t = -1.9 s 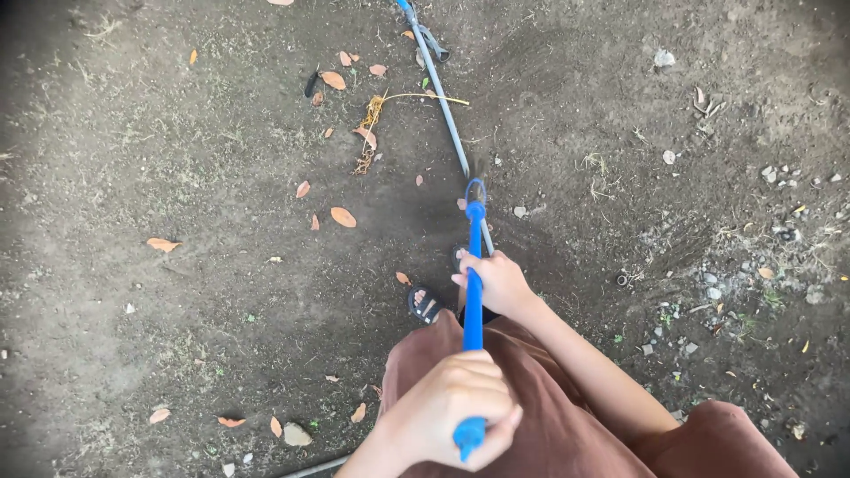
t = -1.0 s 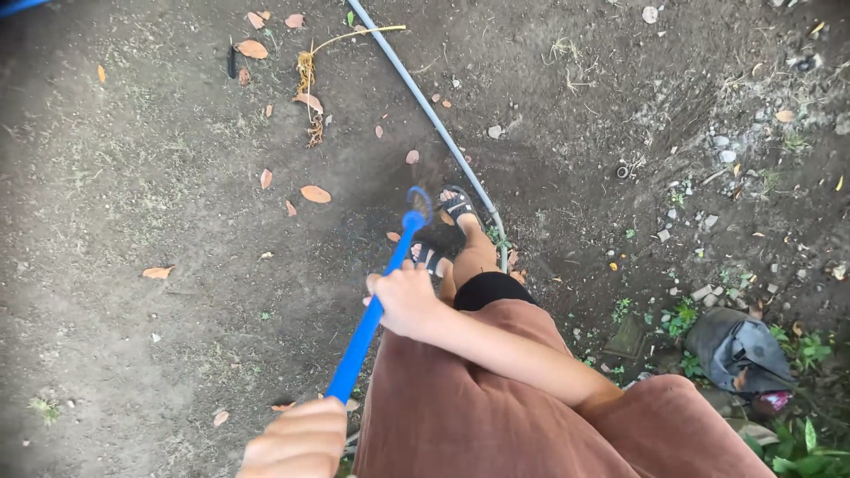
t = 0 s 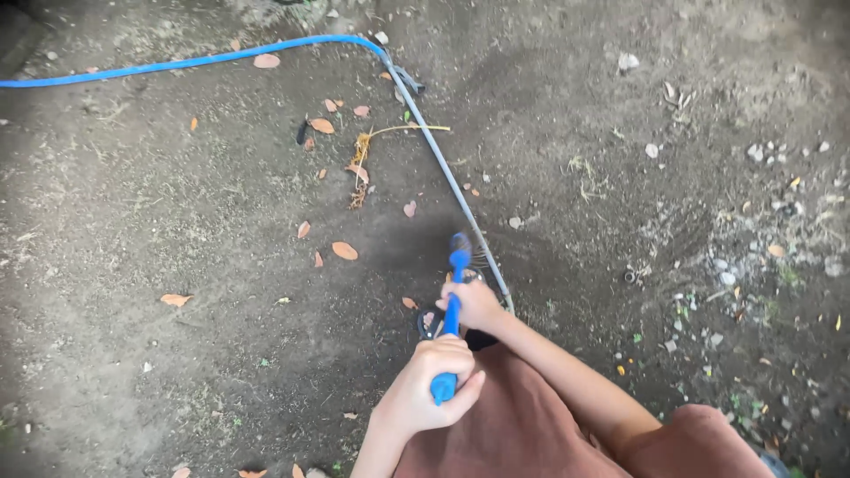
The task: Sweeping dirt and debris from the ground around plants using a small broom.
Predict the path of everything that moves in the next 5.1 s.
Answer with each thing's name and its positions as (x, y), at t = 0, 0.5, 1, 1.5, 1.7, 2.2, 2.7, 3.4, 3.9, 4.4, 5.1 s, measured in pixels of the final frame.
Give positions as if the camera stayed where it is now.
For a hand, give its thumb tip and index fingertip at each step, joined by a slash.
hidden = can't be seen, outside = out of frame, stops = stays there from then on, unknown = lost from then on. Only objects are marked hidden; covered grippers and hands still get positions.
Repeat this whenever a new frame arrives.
blue-handled broom: (454, 303) (384, 253) (412, 81) (349, 39) outside outside outside outside outside outside outside
dried yellow twig cluster: (363, 153) (363, 153) (363, 153) (256, 66) (314, 266) stops
left hand: (477, 374)/(444, 383) (486, 338)/(450, 354) (444, 104)/(428, 115) outside outside outside outside outside outside outside outside
right hand: (437, 302)/(447, 300) (375, 264)/(382, 255) (412, 112)/(419, 105) (354, 102)/(358, 99) (369, 56)/(376, 52) (337, 26)/(343, 17) (230, 17)/(238, 11) outside outside outside outside

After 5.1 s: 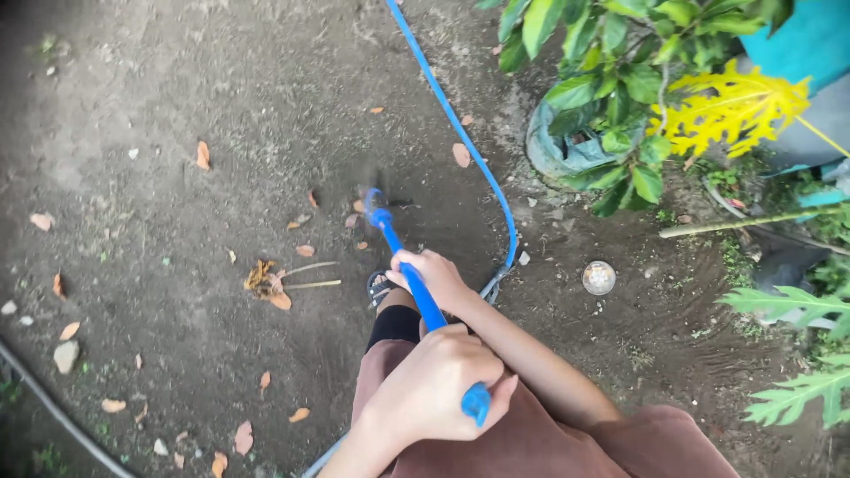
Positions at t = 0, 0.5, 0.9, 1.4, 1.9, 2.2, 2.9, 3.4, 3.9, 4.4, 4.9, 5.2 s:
blue-handled broom: (412, 276) (499, 218) (411, 118) (418, 83) outside outside outside outside outside outside outside outside
left hand: (505, 385)/(472, 395) (514, 277)/(489, 273) (484, 156)/(452, 160) (411, 72)/(376, 63) outside outside outside outside outside outside outside outside
right hand: (390, 277)/(398, 270) (475, 219)/(487, 224) (393, 142)/(401, 146) (406, 113)/(419, 122) (394, 32)/(406, 38) outside outside outside outside outside outside outside

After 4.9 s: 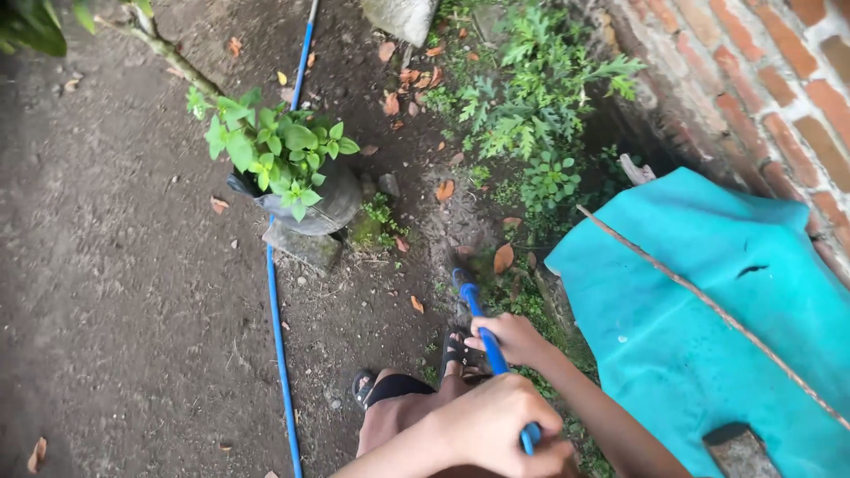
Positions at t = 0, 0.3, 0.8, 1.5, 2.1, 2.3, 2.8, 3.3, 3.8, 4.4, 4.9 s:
blue-handled broom: (486, 336) (528, 305) (499, 323) (496, 139) outside outside outside outside outside outside outside
left hand: (556, 449)/(523, 448) (584, 428)/(546, 418) (613, 427)/(577, 406) (546, 175)/(524, 180) outside outside outside outside outside outside outside
right hand: (469, 344)/(482, 340) (506, 313)/(520, 307) (482, 332)/(490, 326) (474, 162)/(480, 161) (440, 52)/(453, 57) outside outside outside outside outside outside

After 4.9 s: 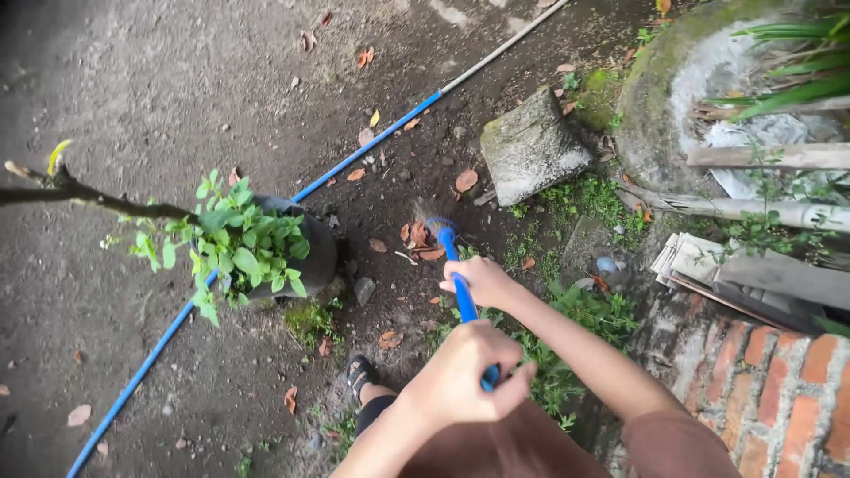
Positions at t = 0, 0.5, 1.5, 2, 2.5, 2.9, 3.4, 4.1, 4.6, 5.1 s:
blue-handled broom: (461, 288) (450, 250) (454, 317) (596, 356) (577, 345) (533, 312) (523, 305) (384, 383) (427, 349) (280, 428)
left hand: (520, 368)/(494, 378) (477, 304)/(469, 312) (528, 426)/(484, 429) outside outside/(535, 451) (513, 387)/(494, 371) (507, 404)/(476, 393) (430, 448)/(418, 462) (406, 453)/(387, 462) outside
right hand: (443, 285)/(454, 281) (439, 255)/(450, 249) (442, 318)/(460, 314) (557, 332)/(564, 342) (543, 315)/(547, 325) (510, 297)/(515, 307) (505, 289)/(515, 299) (394, 363)/(404, 359) (447, 339)/(448, 324) (324, 408)/(322, 391)

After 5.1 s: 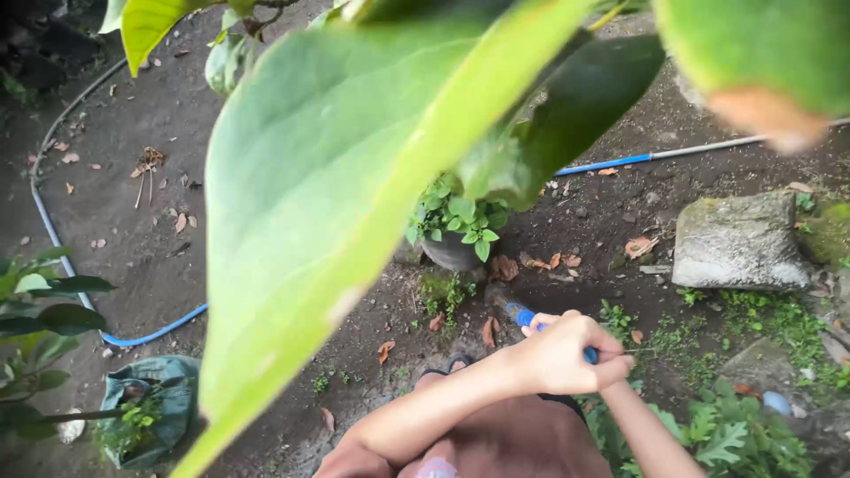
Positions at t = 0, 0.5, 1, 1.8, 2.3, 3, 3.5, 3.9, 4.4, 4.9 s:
blue-handled broom: (542, 328) (597, 340) (614, 366) (772, 369) (788, 186) outside outside outside outside outside
left hand: (621, 370)/(605, 374) (594, 388)/(559, 383) (697, 457)/(656, 448) outside outside outside outside outside outside outside
right hand: (538, 345)/(537, 331) (580, 343)/(592, 339) (575, 361)/(588, 365) (691, 360)/(699, 368) (706, 214)/(715, 219) (615, 67)/(618, 68) (645, 43)/(638, 47) (744, 32)/(732, 35) (755, 28)/(739, 36) outside

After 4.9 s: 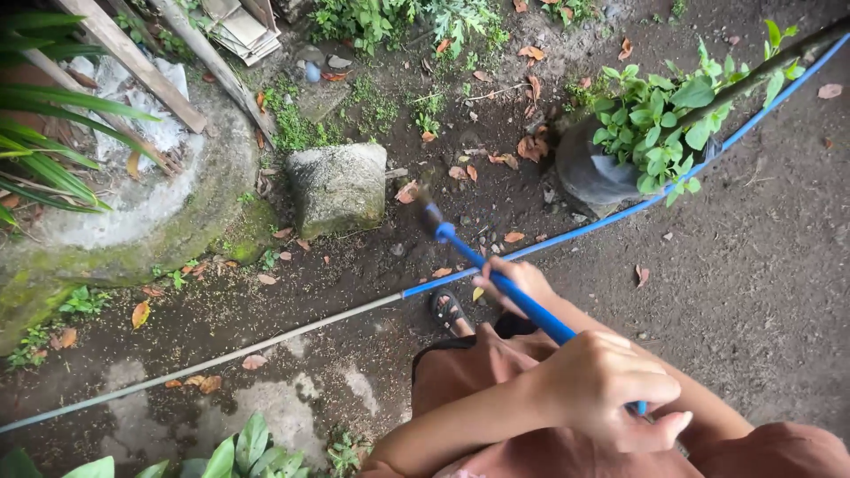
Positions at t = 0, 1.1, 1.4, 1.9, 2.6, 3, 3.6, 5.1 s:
blue-handled broom: (505, 285) (666, 243) (696, 218) (714, 224) (610, 179) (581, 148) (515, 144) (542, 124)
left hand: (676, 418)/(629, 407) outside/(839, 300) outside outside (832, 189)/(783, 202) (720, 158)/(700, 177) (641, 134)/(620, 155) (650, 121)/(615, 135)
right hand: (476, 285)/(488, 281) (620, 260)/(612, 254) (643, 232)/(641, 225) (664, 239)/(660, 235) (555, 195)/(559, 192) (538, 171)/(546, 168) (489, 168)/(496, 167) (515, 160)/(520, 155)

